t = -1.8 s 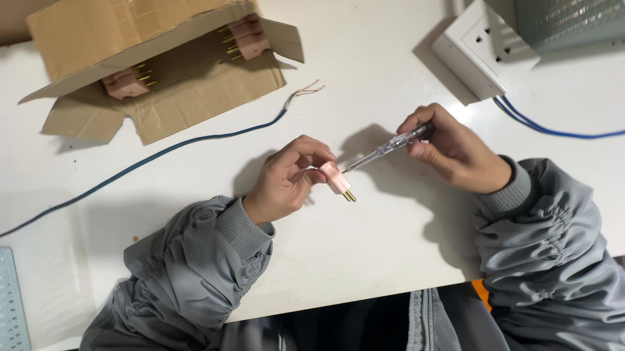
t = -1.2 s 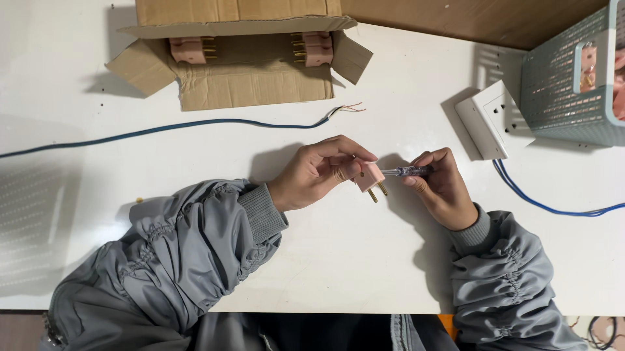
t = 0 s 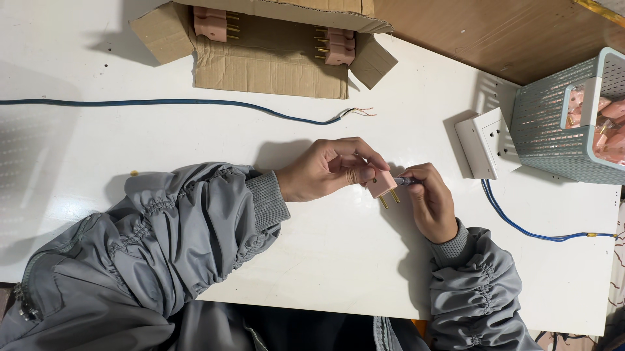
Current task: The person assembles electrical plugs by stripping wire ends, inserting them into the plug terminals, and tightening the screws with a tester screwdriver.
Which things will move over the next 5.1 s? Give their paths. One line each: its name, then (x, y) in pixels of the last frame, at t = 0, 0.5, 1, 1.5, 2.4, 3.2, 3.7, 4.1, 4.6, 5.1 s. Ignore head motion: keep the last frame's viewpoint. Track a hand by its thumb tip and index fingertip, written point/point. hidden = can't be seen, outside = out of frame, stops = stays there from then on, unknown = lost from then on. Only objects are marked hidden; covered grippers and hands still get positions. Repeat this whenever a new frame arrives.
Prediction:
pink two-pin plug: (381, 182) (372, 193) (370, 190) (370, 189) (364, 194) (373, 177) (375, 131) (371, 129) (387, 156) (390, 175)
clear tester screwdriver: (402, 180) (402, 187) (403, 191) (400, 188) (401, 196) (411, 192) (445, 145) stops
left hand: (374, 170)/(386, 164) (368, 178)/(378, 177) (365, 179)/(374, 181) (364, 178)/(371, 180) (364, 183)/(369, 187) (370, 172)/(384, 163) (363, 134)/(368, 118) (358, 130)/(362, 116) (381, 161)/(388, 138) (386, 185)/(381, 156)
right hand: (415, 183)/(404, 178) (411, 189)/(417, 181) (410, 195)/(422, 189) (404, 193)/(415, 182) (405, 200)/(409, 193) (418, 197)/(407, 195) (454, 162)/(460, 148) (447, 163)/(453, 151) (412, 179)/(430, 151) (397, 197)/(404, 173)

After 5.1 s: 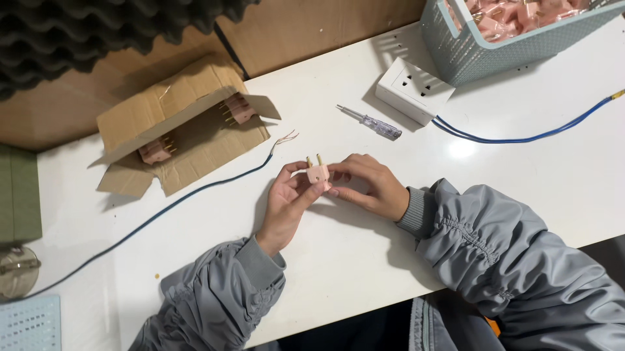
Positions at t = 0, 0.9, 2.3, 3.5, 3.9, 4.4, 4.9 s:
left hand: (320, 186)/(311, 164) (330, 200)/(313, 176) (326, 193)/(311, 187) (320, 187)/(307, 176) (331, 196)/(320, 173) (323, 190)/(309, 158) (311, 186)/(312, 165)
right hand: (330, 191)/(325, 168) (335, 184)/(327, 182) (335, 186)/(328, 191) (341, 174)/(339, 165) (332, 188)/(326, 171) (334, 194)/(334, 174) (330, 195)/(329, 188)

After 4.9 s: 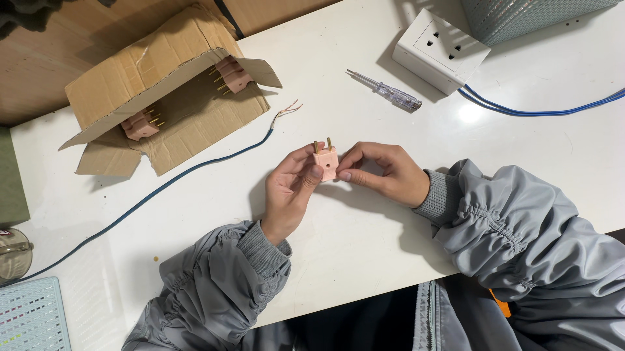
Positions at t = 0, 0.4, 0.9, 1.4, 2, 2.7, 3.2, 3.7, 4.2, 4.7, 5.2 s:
pink two-pin plug: (326, 164) (337, 169) (335, 161) (330, 157) (329, 156) (328, 155) (334, 159) (331, 159) (332, 164) (335, 176) (335, 166)
left hand: (317, 169)/(317, 144) (330, 173)/(324, 143) (337, 177)/(327, 152) (315, 168)/(316, 143) (312, 166)/(318, 143) (314, 167)/(318, 148) (320, 167)/(321, 158) (315, 162)/(317, 154) (321, 172)/(324, 152) (333, 185)/(333, 171) (324, 176)/(331, 162)
right hand: (338, 178)/(337, 170) (341, 174)/(339, 157) (350, 154)/(346, 153) (345, 158)/(344, 160) (344, 160)/(343, 160) (345, 158)/(343, 153) (346, 159)/(341, 147) (342, 172)/(337, 145) (347, 160)/(332, 148) (346, 168)/(323, 161) (349, 164)/(333, 147)

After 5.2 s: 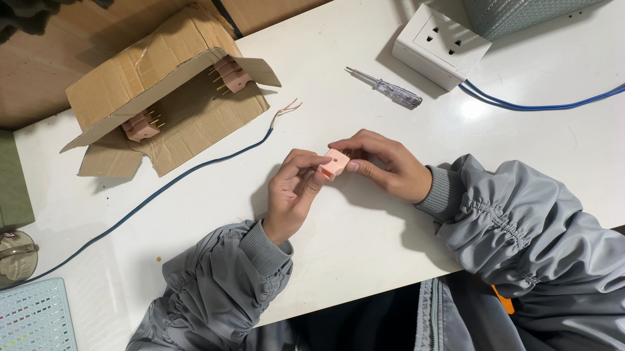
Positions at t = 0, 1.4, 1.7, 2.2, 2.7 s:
pink two-pin plug: (334, 164) (334, 172) (332, 170) (328, 160) (325, 150)
left hand: (323, 174)/(330, 160) (316, 167)/(331, 187) (311, 165)/(328, 187) (310, 162)/(319, 168) (315, 165)/(313, 148)
right hand: (348, 162)/(333, 146) (349, 166)/(349, 160) (345, 165)/(344, 164) (342, 160)/(340, 156) (351, 147)/(338, 135)

